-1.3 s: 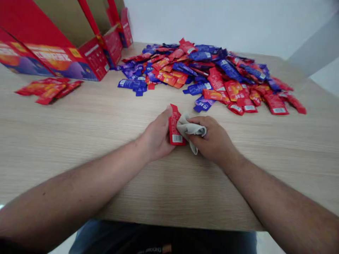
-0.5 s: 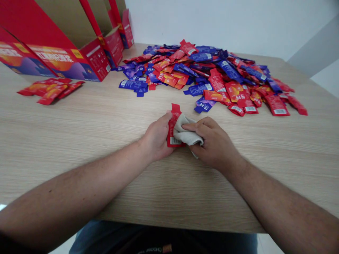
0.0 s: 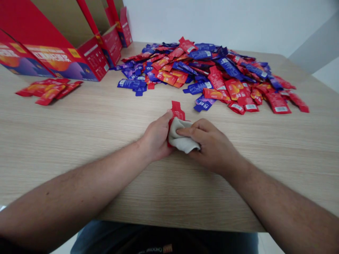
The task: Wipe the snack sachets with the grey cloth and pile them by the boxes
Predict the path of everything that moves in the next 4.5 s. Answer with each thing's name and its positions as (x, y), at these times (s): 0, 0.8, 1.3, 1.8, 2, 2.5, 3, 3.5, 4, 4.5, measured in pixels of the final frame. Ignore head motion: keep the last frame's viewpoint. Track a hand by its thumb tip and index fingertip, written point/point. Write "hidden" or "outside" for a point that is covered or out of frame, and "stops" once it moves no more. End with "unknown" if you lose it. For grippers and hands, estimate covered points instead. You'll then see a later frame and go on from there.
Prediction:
red snack sachet: (176, 119) (171, 122) (171, 121) (179, 129) (182, 117) (180, 133) (182, 134) (181, 136) (179, 132) (175, 141)
grey cloth: (182, 137) (182, 142) (186, 134) (191, 126) (182, 139) (197, 121) (201, 118) (199, 120) (197, 116) (185, 132)
left hand: (174, 112)/(187, 118) (168, 108)/(182, 113) (166, 108)/(181, 111) (175, 113)/(193, 116) (174, 113)/(193, 119) (177, 116)/(195, 122) (178, 118)/(194, 127) (177, 118)/(195, 127) (176, 115)/(195, 127) (176, 113)/(194, 122)
right hand: (184, 146)/(174, 133) (186, 148)/(178, 135) (186, 146)/(179, 134) (190, 139)/(182, 125) (186, 145)/(178, 132) (196, 133)/(189, 120) (200, 128)/(195, 116) (199, 127)/(194, 114) (197, 128)/(191, 115) (190, 140)/(181, 125)

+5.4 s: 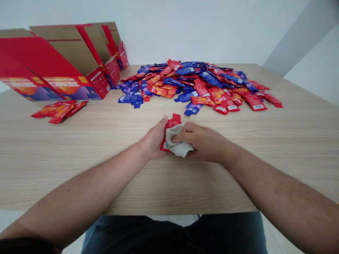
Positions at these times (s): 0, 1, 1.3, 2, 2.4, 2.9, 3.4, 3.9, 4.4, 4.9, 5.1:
red snack sachet: (170, 130) (171, 133) (172, 127) (173, 125) (176, 137) (171, 135) (171, 141) (169, 130) (174, 131) (178, 139) (175, 142)
grey cloth: (178, 141) (181, 139) (177, 142) (176, 142) (193, 117) (184, 137) (182, 136) (201, 114) (200, 117) (186, 125) (182, 131)
left hand: (168, 118)/(186, 123) (168, 118)/(187, 124) (168, 117)/(186, 125) (168, 117)/(186, 130) (170, 117)/(188, 130) (168, 115)/(188, 126) (170, 117)/(189, 127) (167, 124)/(180, 117) (176, 126)/(178, 122) (172, 120)/(187, 124) (169, 118)/(186, 121)
right hand: (184, 148)/(174, 140) (186, 146)/(176, 137) (182, 149)/(171, 138) (179, 156)/(168, 145) (194, 124)/(187, 115) (186, 148)/(177, 139) (185, 146)/(175, 134) (198, 117)/(196, 112) (196, 121)/(193, 110) (184, 130)/(183, 121) (183, 138)/(176, 127)

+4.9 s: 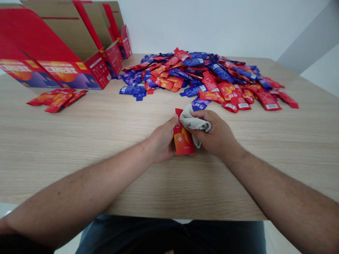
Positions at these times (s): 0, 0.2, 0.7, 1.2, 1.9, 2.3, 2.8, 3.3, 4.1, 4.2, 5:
red snack sachet: (183, 137) (179, 140) (176, 136) (174, 142) (174, 120) (169, 121) (168, 121) (168, 122) (174, 129) (173, 131) (177, 134)
grey cloth: (193, 123) (188, 129) (188, 126) (184, 134) (179, 145) (183, 136) (182, 140) (185, 135) (190, 125) (186, 130) (193, 120)
left hand: (177, 116)/(193, 121) (174, 114)/(193, 119) (172, 112)/(192, 120) (172, 111)/(191, 119) (166, 107)/(184, 118) (162, 106)/(179, 112) (158, 103)/(177, 109) (160, 106)/(178, 111) (171, 108)/(190, 114) (171, 108)/(191, 113) (175, 112)/(191, 123)
right hand: (190, 128)/(189, 118) (189, 137)/(182, 125) (188, 139)/(180, 126) (183, 147)/(175, 136) (182, 154)/(172, 141) (184, 148)/(175, 136) (186, 146)/(177, 134) (186, 144)/(178, 132) (187, 138)/(181, 126) (185, 143)/(178, 130) (192, 132)/(187, 119)

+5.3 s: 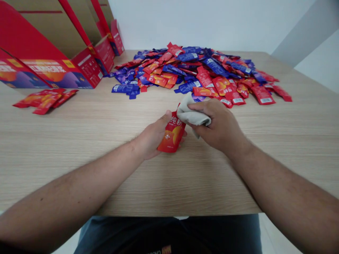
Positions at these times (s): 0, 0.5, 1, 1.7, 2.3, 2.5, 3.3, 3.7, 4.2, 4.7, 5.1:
red snack sachet: (173, 132) (171, 138) (172, 134) (168, 140) (166, 128) (170, 131) (172, 122) (172, 121) (172, 134) (173, 120) (171, 121)
grey cloth: (192, 113) (186, 122) (189, 116) (177, 131) (181, 133) (187, 119) (172, 149) (174, 146) (191, 116) (173, 146) (175, 146)
left hand: (170, 111)/(185, 124) (170, 112)/(183, 123) (170, 111)/(185, 123) (165, 105)/(188, 114) (160, 105)/(183, 109) (165, 109)/(185, 119) (163, 108)/(187, 115) (164, 109)/(187, 116) (168, 112)/(187, 125) (167, 108)/(188, 115) (164, 108)/(186, 113)
right hand: (190, 124)/(185, 112) (187, 129)/(181, 117) (188, 128)/(182, 116) (177, 142)/(170, 127) (183, 139)/(176, 127) (184, 132)/(178, 120) (178, 154)/(166, 145) (179, 154)/(167, 144) (187, 130)/(181, 117) (178, 153)/(166, 144) (182, 156)/(168, 146)

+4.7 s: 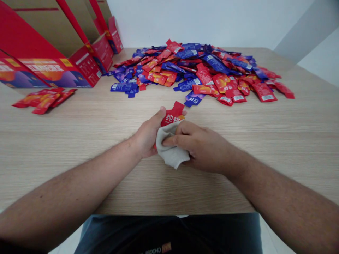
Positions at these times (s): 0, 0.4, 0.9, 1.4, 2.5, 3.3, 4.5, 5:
red snack sachet: (172, 119) (170, 119) (169, 133) (170, 132) (172, 120) (168, 138) (172, 122) (172, 133)
grey cloth: (172, 145) (173, 145) (186, 122) (187, 117) (172, 146) (183, 125) (172, 150) (190, 116)
right hand: (177, 152)/(165, 143) (180, 154)/(167, 145) (185, 134)/(177, 122) (186, 131)/(179, 118) (177, 154)/(165, 142) (183, 135)/(175, 123) (177, 158)/(164, 148) (190, 125)/(182, 113)

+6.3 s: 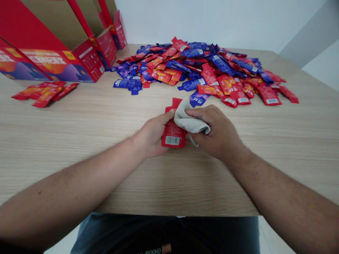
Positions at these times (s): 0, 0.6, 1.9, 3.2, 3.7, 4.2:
red snack sachet: (174, 128) (175, 115) (179, 131) (168, 121) (114, 101) (65, 83)
grey cloth: (190, 119) (179, 135) (198, 111) (198, 114) (195, 120) (194, 121)
left hand: (177, 113)/(186, 116) (172, 108)/(188, 114) (174, 109)/(193, 122) (168, 104)/(181, 108) unknown
right hand: (192, 130)/(183, 116) (181, 145)/(173, 131) (193, 123)/(188, 110) (196, 126)/(189, 113) (196, 128)/(188, 116) (198, 128)/(188, 117)

